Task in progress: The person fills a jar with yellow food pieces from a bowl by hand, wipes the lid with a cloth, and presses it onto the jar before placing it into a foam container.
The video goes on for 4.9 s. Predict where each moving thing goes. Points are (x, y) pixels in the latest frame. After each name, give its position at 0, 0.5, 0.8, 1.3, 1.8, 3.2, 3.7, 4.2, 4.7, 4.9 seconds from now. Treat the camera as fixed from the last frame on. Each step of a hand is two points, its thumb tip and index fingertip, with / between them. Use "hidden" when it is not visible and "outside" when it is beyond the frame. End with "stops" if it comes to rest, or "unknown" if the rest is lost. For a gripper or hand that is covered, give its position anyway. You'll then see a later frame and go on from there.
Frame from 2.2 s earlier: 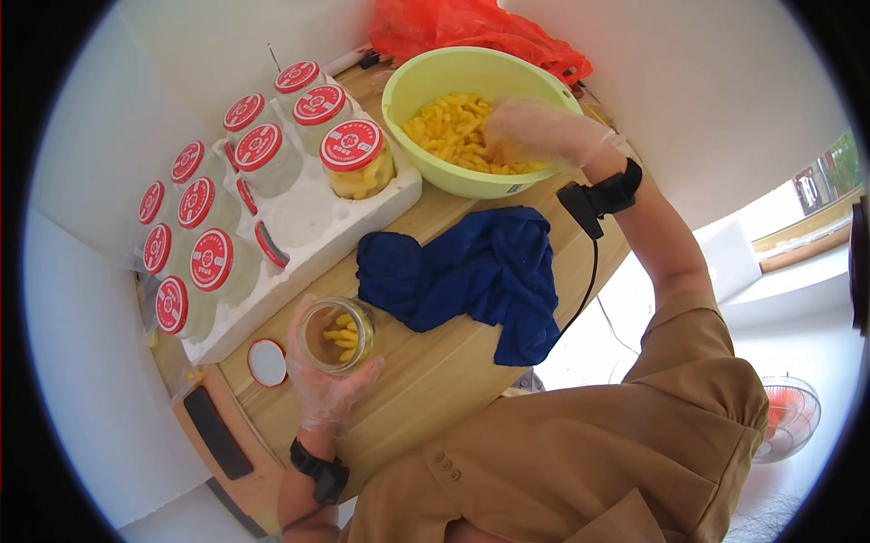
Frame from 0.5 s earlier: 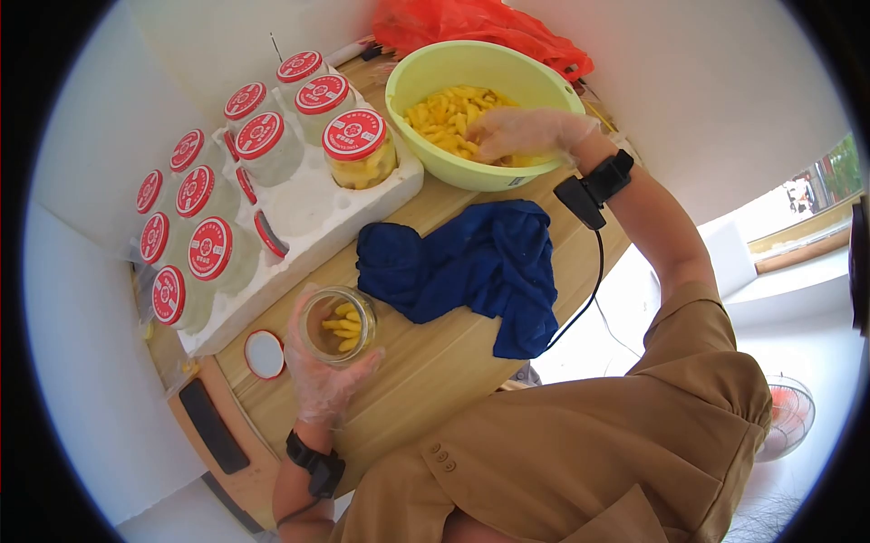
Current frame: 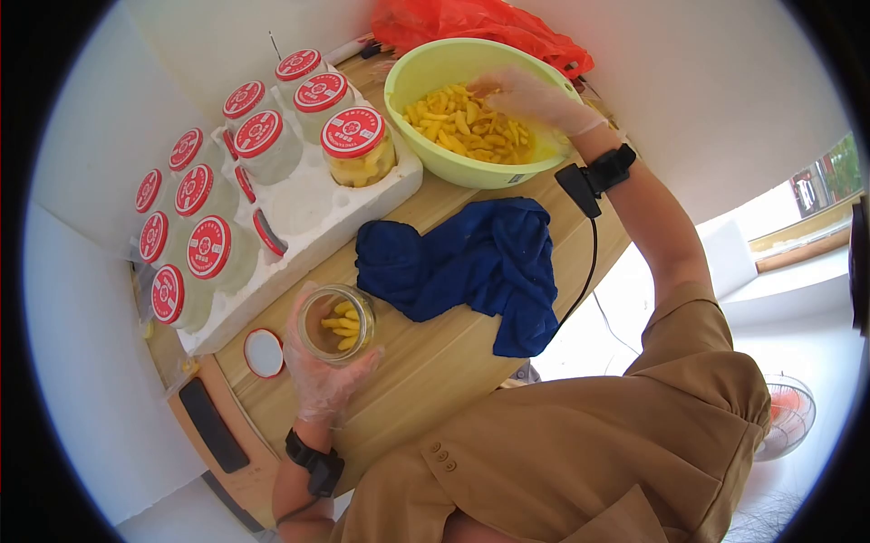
yellow food piece: hidden hidden (468, 141) (466, 114) (462, 104) hidden hidden hidden hidden hidden
left hand: (380, 349)/(314, 290) (378, 349)/(315, 290) (378, 349)/(314, 289) (377, 348)/(315, 287) (377, 346)/(313, 285) (380, 342)/(314, 283) (374, 344)/(313, 284) (369, 340)/(322, 288) (370, 341)/(324, 289) (370, 331)/(318, 282)
right hand: (481, 103)/(470, 95) (469, 136)/(461, 126) (471, 149)/(467, 146) (476, 118)/(461, 115) (471, 101)/(462, 94) (419, 127)/(413, 118) (473, 124)/(466, 112) (469, 141)/(467, 133) (470, 130)/(474, 123) (464, 120)/(467, 114)

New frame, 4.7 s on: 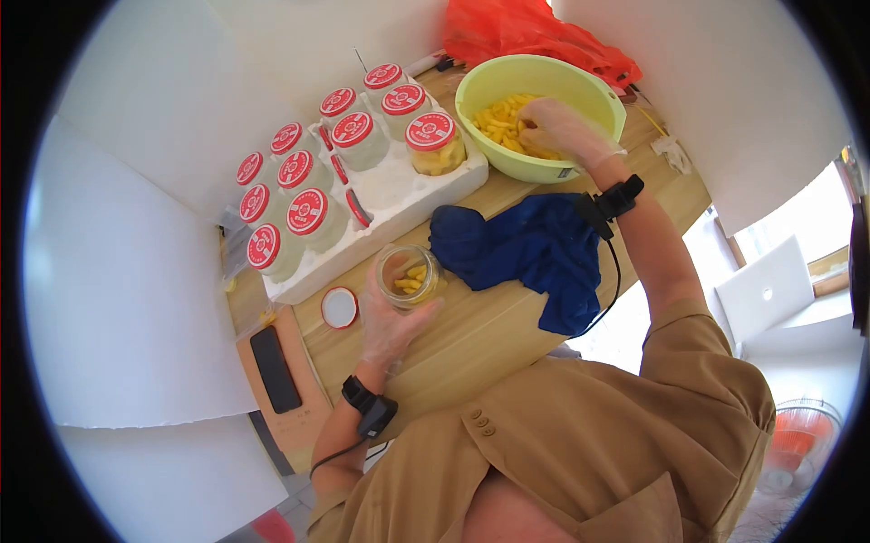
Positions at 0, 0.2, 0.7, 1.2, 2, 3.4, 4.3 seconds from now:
open glass jar: (409, 277) (409, 270) (421, 239) (421, 243) stops
yellow food piece: hidden hidden (515, 118) (439, 188) (484, 77) hidden hidden
left hand: (433, 301)/(400, 255) (434, 293)/(396, 249) (449, 261)/(402, 220) (447, 266)/(399, 223) stops
right hand: (526, 133)/(530, 128) (520, 124)/(525, 120) (512, 121)/(513, 121) (445, 188)/(437, 182) (480, 73)/(470, 76) (542, 85)/(536, 92) (552, 127)/(552, 118)

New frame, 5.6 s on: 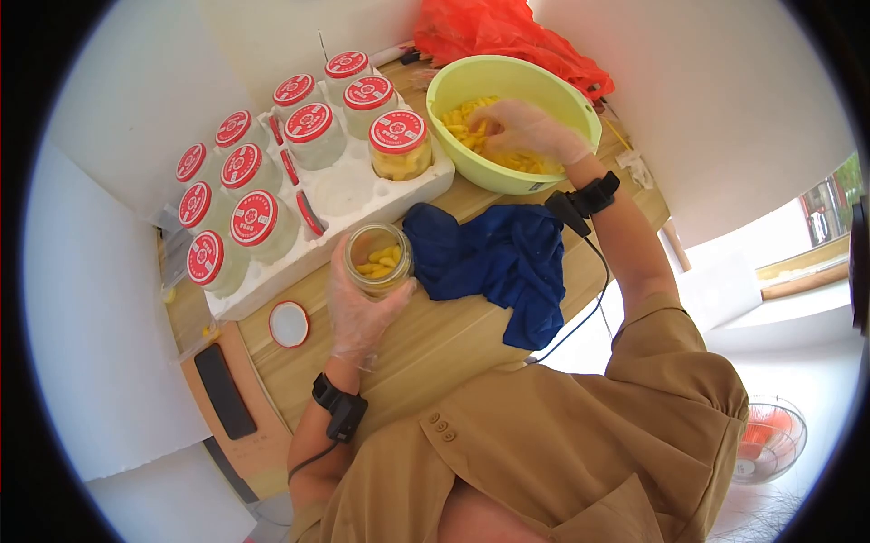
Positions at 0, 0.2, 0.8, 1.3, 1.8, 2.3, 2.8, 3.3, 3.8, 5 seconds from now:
yellow food piece: hidden hidden hidden (490, 123) (409, 205) (381, 259) hidden hidden hidden hidden
yellow food piece: hidden hidden hidden hidden hidden hidden hidden hidden (490, 134) (387, 258)
right hand: (482, 142)/(474, 128) (488, 127)/(488, 122) (499, 151)/(498, 149) (492, 120)/(487, 119) (414, 200)/(402, 195) (375, 245)/(366, 241) (488, 118)/(483, 112) (491, 150)/(488, 141) (496, 130)/(495, 127) (389, 229)/(381, 225)

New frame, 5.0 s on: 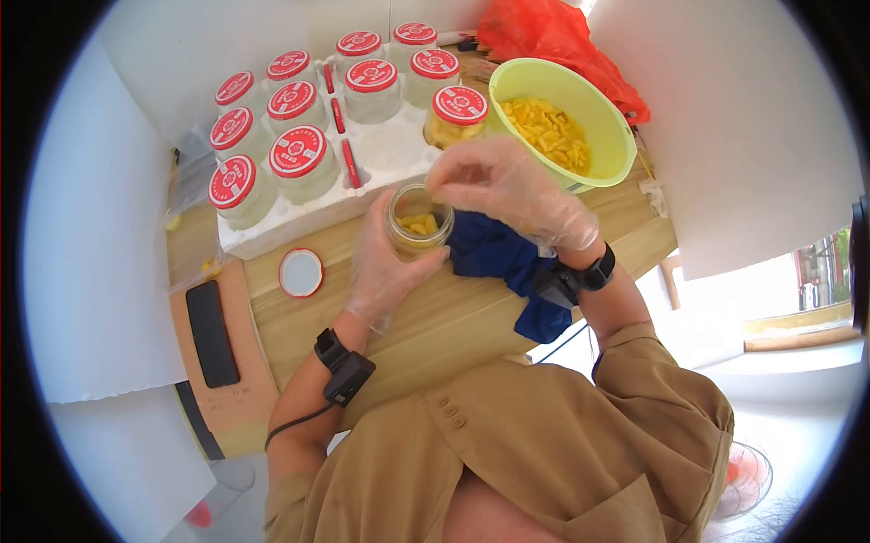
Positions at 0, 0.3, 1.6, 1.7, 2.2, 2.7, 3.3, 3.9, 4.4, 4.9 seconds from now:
yellow food piece: hidden hidden (521, 133) (523, 129) (532, 109) (442, 198) hidden hidden hidden hidden
right hand: (447, 188)/(440, 183) (527, 100)/(519, 99) (528, 142)/(518, 131) (527, 141)/(517, 132) (543, 108)/(532, 109) (463, 197)/(448, 186) (542, 114)/(535, 111) (533, 138)/(533, 131) (534, 144)/(534, 136) (549, 116)/(550, 111)

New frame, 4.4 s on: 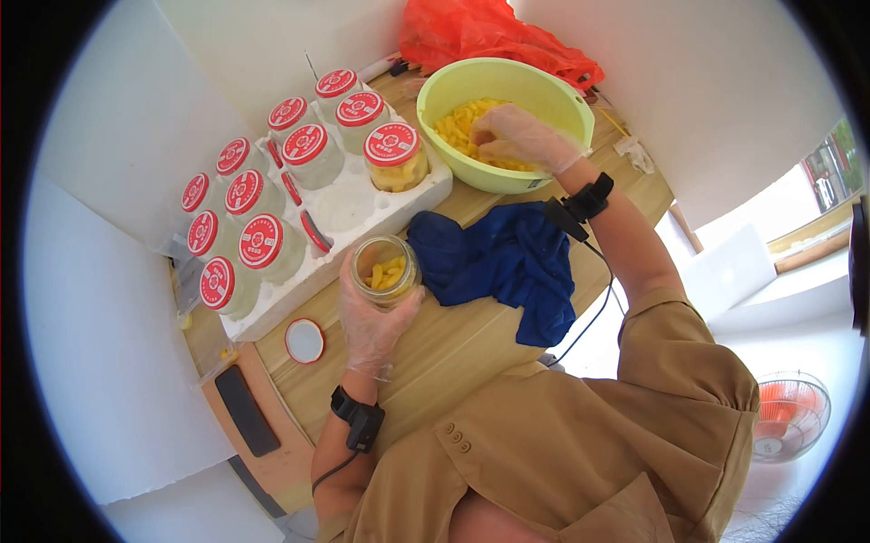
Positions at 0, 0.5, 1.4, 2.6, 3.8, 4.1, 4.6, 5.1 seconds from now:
right hand: (482, 151)/(481, 141) (486, 118)/(487, 110) (500, 137)/(491, 126) (490, 150)/(482, 139) (495, 130)/(487, 123) (485, 154)/(478, 144) (479, 139)/(478, 125) (481, 142)/(480, 133)

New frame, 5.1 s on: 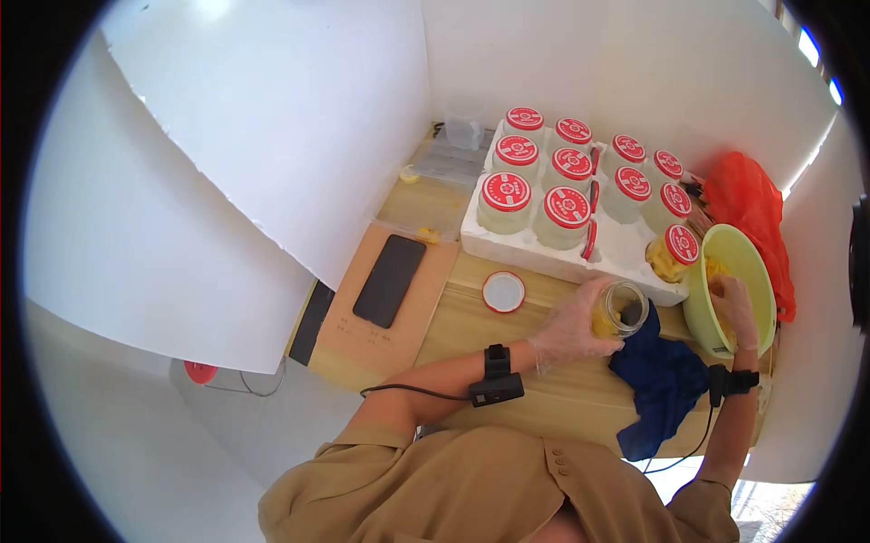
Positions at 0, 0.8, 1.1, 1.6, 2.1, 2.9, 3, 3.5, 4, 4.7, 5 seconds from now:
yellow food piece: hidden hidden hidden hidden (724, 277) (705, 291) (684, 291) (634, 308) hidden hidden hidden
right hand: (708, 294)/(711, 287) (715, 288)/(716, 283) (715, 291)/(716, 284) (717, 286)/(715, 278) (734, 278)/(731, 274) (716, 298)/(706, 291) (698, 299)/(689, 288) (647, 308)/(643, 296) (712, 282)/(705, 276) (728, 324)/(726, 306) (714, 334)/(712, 322)

